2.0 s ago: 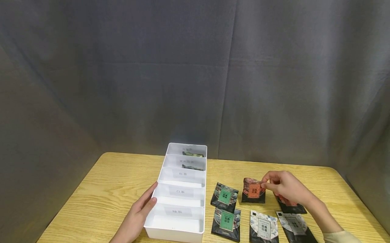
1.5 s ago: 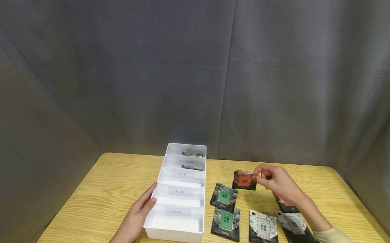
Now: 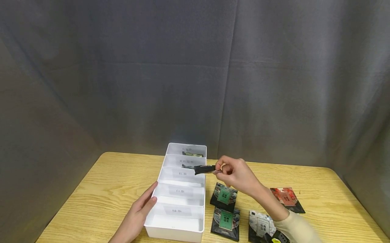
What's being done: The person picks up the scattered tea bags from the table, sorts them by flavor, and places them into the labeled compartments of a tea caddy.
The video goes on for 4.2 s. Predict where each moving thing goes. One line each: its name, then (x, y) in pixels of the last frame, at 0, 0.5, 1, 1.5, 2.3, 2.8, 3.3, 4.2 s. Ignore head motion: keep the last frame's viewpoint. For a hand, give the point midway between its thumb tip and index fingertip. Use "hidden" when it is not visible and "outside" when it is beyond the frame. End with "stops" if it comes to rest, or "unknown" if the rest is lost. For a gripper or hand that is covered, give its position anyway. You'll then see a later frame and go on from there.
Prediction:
red and black tea bag: (205, 169) (194, 178) (186, 180) (188, 184) (189, 185) stops
right hand: (216, 170) (201, 173) (194, 177) (195, 181) (198, 183) (209, 179) (232, 175) (268, 182)

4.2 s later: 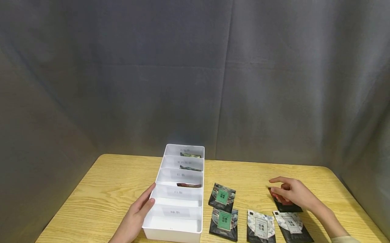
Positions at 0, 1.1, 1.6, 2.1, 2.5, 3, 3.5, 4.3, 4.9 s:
red and black tea bag: (285, 201) (285, 201) (286, 199) (286, 200) (286, 199) (274, 189) (253, 178) (216, 172) (191, 173)
right hand: (266, 181) (281, 189) (282, 190) (284, 191) (282, 185) (276, 178) (257, 171) (222, 165) (200, 165)

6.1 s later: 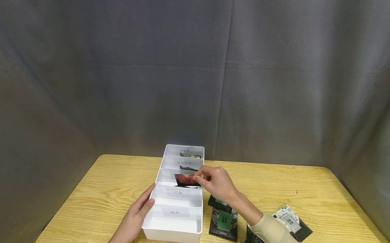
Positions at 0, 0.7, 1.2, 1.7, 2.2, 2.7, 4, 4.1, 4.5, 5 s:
white and black tea bag: (250, 234) (250, 234) (250, 234) (250, 234) (250, 234) (250, 234) (250, 234) (250, 234) (261, 227) (254, 222)
right hand: (195, 175) (197, 183) (207, 182) (220, 187) (235, 194) (243, 200) (264, 217) (264, 217) (265, 218) (262, 210)

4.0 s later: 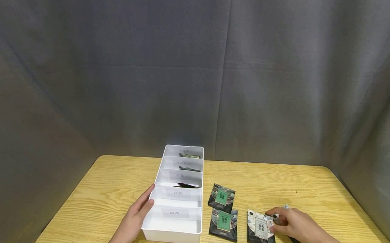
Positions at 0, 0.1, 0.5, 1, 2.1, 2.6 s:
white and black tea bag: (261, 228) (261, 228) (261, 227) (254, 222) (230, 202) hidden
right hand: (264, 216) (264, 217) (265, 218) (262, 210) (242, 188) unknown

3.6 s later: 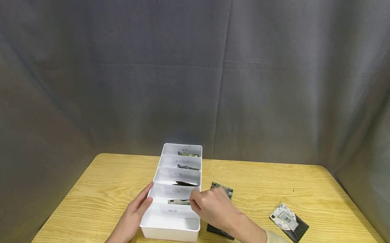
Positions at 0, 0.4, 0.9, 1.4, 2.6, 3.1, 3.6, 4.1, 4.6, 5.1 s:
white and black tea bag: (289, 222) (289, 222) (289, 222) (289, 222) (289, 222) (289, 222) (288, 221) (290, 228) (283, 221) (267, 206)
right hand: (196, 196) (193, 199) (192, 199) (210, 194) (270, 199) (280, 208) (280, 207) (283, 210) (279, 202) (271, 194)

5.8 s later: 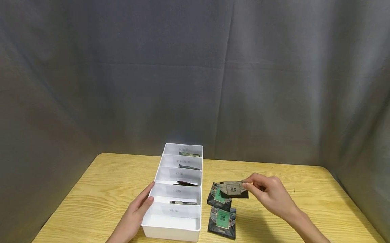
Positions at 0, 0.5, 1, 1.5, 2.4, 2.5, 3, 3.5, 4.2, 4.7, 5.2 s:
white and black tea bag: (234, 190) (207, 184) (188, 186) (180, 196) (184, 200) stops
right hand: (240, 182) (215, 179) (197, 180) (189, 190) (194, 197) (194, 196) (210, 185) (221, 184) (226, 187) (227, 188) (229, 190)

